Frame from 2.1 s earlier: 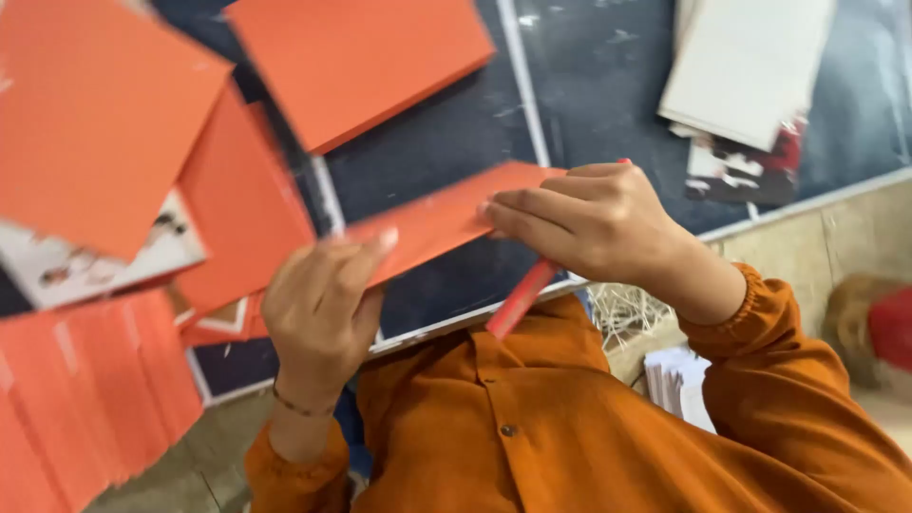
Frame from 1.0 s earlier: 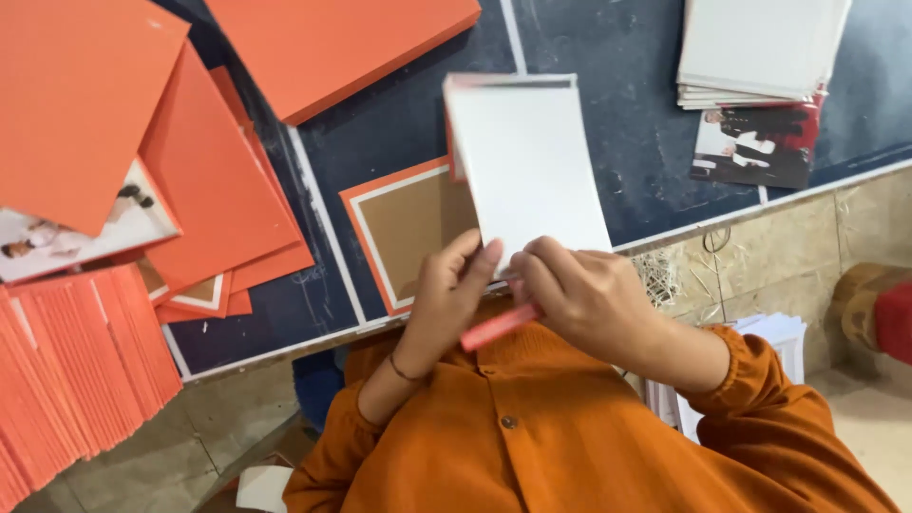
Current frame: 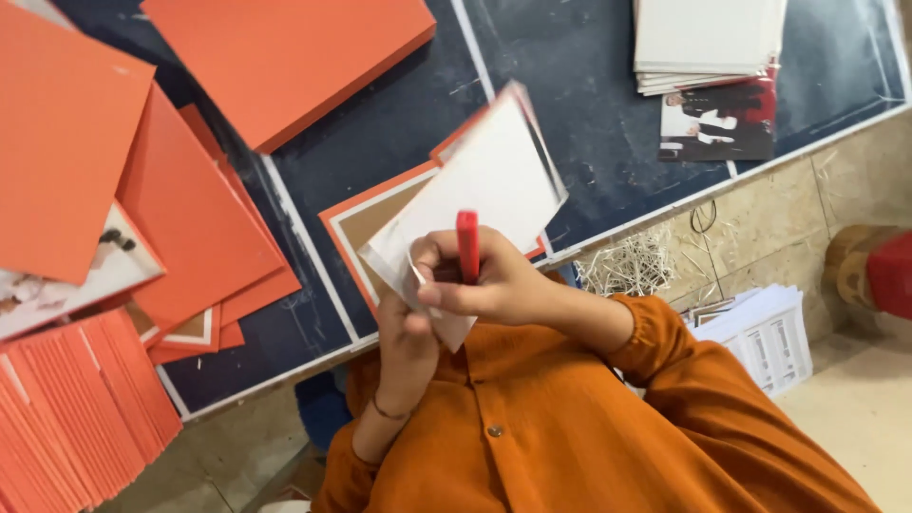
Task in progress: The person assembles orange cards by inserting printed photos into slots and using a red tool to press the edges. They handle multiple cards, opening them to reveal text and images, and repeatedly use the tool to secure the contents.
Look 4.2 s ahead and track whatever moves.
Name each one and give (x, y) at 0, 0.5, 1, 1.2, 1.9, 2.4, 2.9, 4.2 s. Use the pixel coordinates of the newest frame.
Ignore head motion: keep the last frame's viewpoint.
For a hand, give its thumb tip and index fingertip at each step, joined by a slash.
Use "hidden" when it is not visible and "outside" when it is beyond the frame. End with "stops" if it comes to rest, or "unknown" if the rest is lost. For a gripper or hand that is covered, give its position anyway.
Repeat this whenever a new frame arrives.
wedding photo sheet with white back: (467, 207) (257, 238) outside (239, 276) (447, 256) (412, 203) (395, 153) (391, 139)
red cutter tool: (467, 249) (786, 160) (799, 249) (802, 268) (646, 225) (659, 230) (538, 186) (516, 191)
thin white tape backing strip: (419, 271) (614, 159) (826, 277) hidden hidden hidden hidden hidden
left hand: (412, 320)/(452, 272) (204, 288)/(199, 272) (57, 335)/outside (191, 252)/(213, 152) (439, 262)/(443, 216) (341, 300)/(368, 289) (371, 291)/(356, 304) (356, 275)/(352, 292)
right hand: (416, 295)/(426, 292) (723, 166)/(734, 181) (831, 246)/(813, 257) (769, 290)/(796, 308) (561, 226)/(545, 71) (580, 218)/(585, 224) (516, 179)/(516, 146) (513, 173)/(505, 147)

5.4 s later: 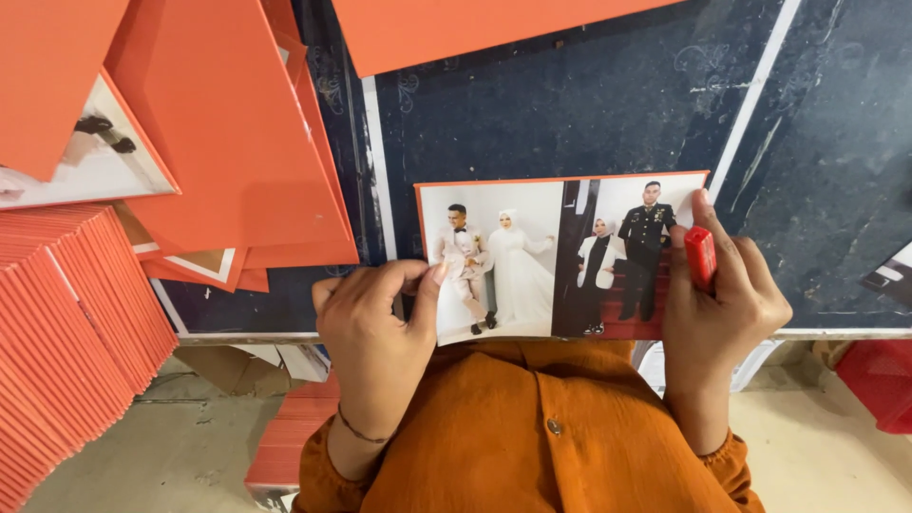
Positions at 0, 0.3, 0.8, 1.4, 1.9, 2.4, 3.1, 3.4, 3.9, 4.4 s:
red cutter tool: (701, 258) (686, 258) (670, 258) (674, 249) (715, 255) (754, 293) (721, 270) (703, 260) (648, 300) (662, 259)
left hand: (441, 265)/(431, 290) (443, 264)/(428, 275) (439, 267)/(427, 281) (440, 260)/(428, 279) (438, 264)/(426, 276) (438, 256)/(422, 284) (441, 256)/(417, 279) (446, 260)/(419, 283) (446, 270)/(421, 288) (445, 263)/(413, 280)
right hand: (688, 222)/(706, 198) (698, 243)/(705, 202) (689, 235)/(696, 202) (695, 238)/(699, 196) (676, 242)/(738, 198) (692, 283)/(689, 246) (654, 293)/(671, 304) (648, 286)/(671, 301) (628, 288)/(648, 289) (639, 246)/(612, 222)

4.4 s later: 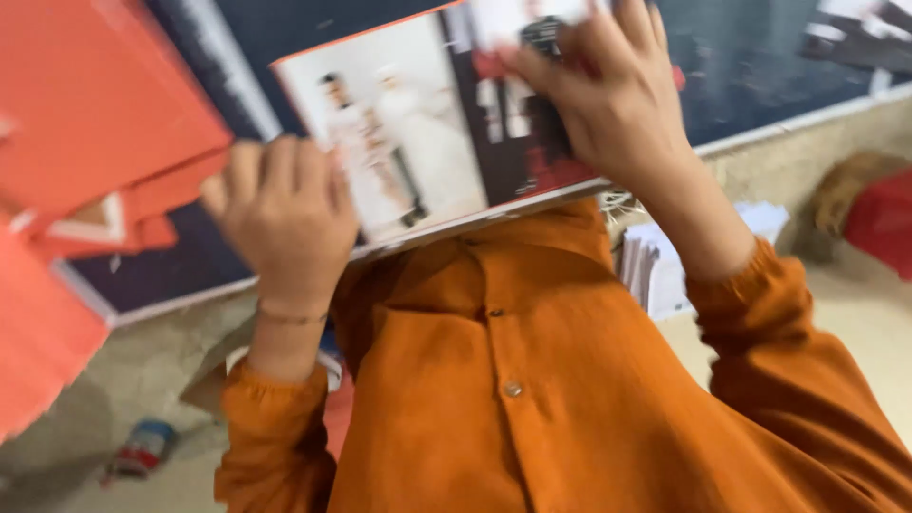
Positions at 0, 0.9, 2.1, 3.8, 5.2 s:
orange folding invitation card: (428, 14) (428, 14) (428, 14) (464, 118) (509, 101)
wedding photo sheet with white back: (456, 114) (458, 127) (458, 127) hidden (402, 146)
red cutter tool: (563, 68) (497, 60) (494, 237) (343, 132) (774, 94)
left hand: (336, 144)/(313, 178) (347, 123)/(305, 129) (458, 242)/(346, 132) (373, 229)/(333, 208) (504, 263)/(431, 147)
right hand: (535, 61)/(498, 43) (561, 65)/(501, 36) (485, 243)/(480, 237) (387, 159)/(341, 116) (806, 122)/(711, 92)

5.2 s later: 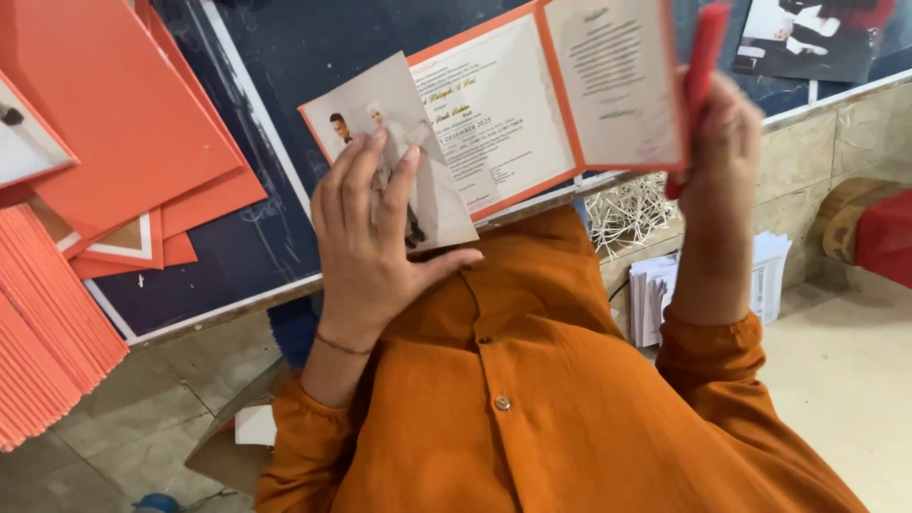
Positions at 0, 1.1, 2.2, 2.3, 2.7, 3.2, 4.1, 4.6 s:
orange folding invitation card: (484, 121) (459, 135) (463, 135) (464, 137) (458, 151) (451, 189) (471, 208) (472, 144)
wedding photo sheet with white back: (392, 150) (464, 139) (470, 139) (470, 141) (468, 152) (483, 161) (522, 171) (526, 180)
red cutter tool: (698, 93) (579, 108) outside outside (573, 4) (566, 24) (532, 45) (546, 57)
left hand: (488, 256)/(417, 152) outside/(558, 3) (544, 31)/(559, 3) (548, 32)/(560, 5) (550, 35)/(560, 9) (542, 2)/(534, 30) (528, 42)/(514, 92) (516, 100)/(512, 126)
right hand: (723, 107)/(652, 101) (569, 117)/(573, 96) (569, 33)/(567, 53) (567, 38)/(567, 54) (545, 54)/(566, 57) (535, 65)/(570, 69) (531, 97)/(564, 101) (523, 100)/(531, 109)

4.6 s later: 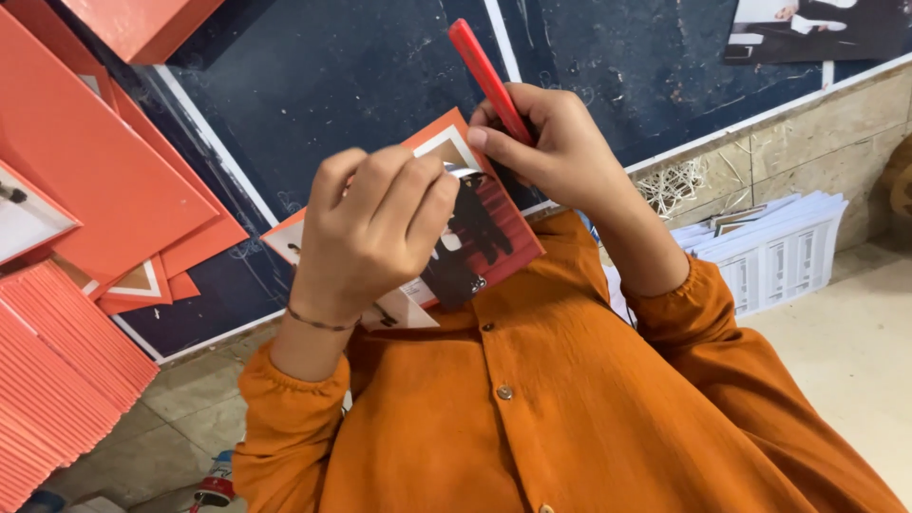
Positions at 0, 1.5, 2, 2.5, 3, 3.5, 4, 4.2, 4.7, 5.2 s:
orange folding invitation card: (428, 178) (423, 204) (399, 199) (371, 165) (397, 152) (382, 164) (405, 171) (388, 184) (384, 191) (429, 192)
wedding photo sheet with white back: (456, 242) (398, 279) (340, 290) (181, 325) (280, 218) (330, 165) (290, 206) (192, 255) (161, 282) (378, 194)
red cutter tool: (492, 86) (502, 104) (521, 109) (505, 79) (502, 117) (497, 163) (462, 173) (496, 151) (509, 146) (495, 164)
left hand: (439, 164)/(442, 185) (406, 330)/(392, 340) (300, 381)/(267, 410) (98, 413)/outside unknown
right hand: (471, 133)/(483, 140) (489, 124)/(509, 135) (477, 133)/(523, 126) (473, 97)/(506, 52) (448, 152)/(450, 108) (440, 205)/(452, 175) (414, 196)/(438, 225) (444, 169)/(476, 178) (459, 165)/(490, 181) (449, 183)/(473, 187)

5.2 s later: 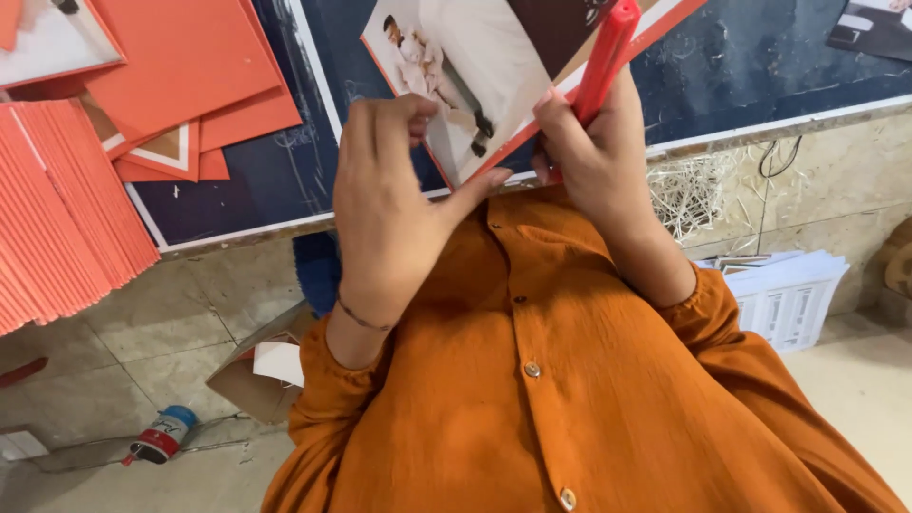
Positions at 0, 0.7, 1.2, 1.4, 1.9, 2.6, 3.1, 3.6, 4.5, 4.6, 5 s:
orange folding invitation card: (527, 86) (488, 55) (509, 65) (513, 72) (490, 77) (494, 85) (522, 63) (557, 48) (495, 48) (505, 46) (504, 34)
wedding photo sheet with white back: (477, 71) (415, 56) (468, 64) (457, 71) (346, 82) (272, 91) (213, 85) (444, 72) (236, 65) (343, 57) (329, 61)
red cutter tool: (601, 71) (534, 101) (553, 92) (569, 91) (585, 118) (594, 135) (646, 135) (679, 132) (601, 134) (575, 119) (450, 164)
left hand: (507, 164)/(429, 113) (446, 132)/(427, 163) (451, 123)/(431, 156) (439, 119)/(422, 159) (275, 99)/(261, 181) (152, 140)/(158, 208) (155, 232)/(178, 188) (409, 83)/(415, 102) (347, 120)/(310, 77) (390, 109)/(355, 70) (376, 109)/(364, 101)
right hand: (545, 86)/(568, 96) (480, 136)/(511, 91) (511, 137)/(518, 91) (520, 141)/(528, 108) (544, 170)/(548, 159) (553, 189)/(555, 188) (574, 182)/(565, 109) (582, 152)/(630, 58) (532, 148)/(549, 137) (533, 137)/(586, 144) (447, 121)/(417, 104)

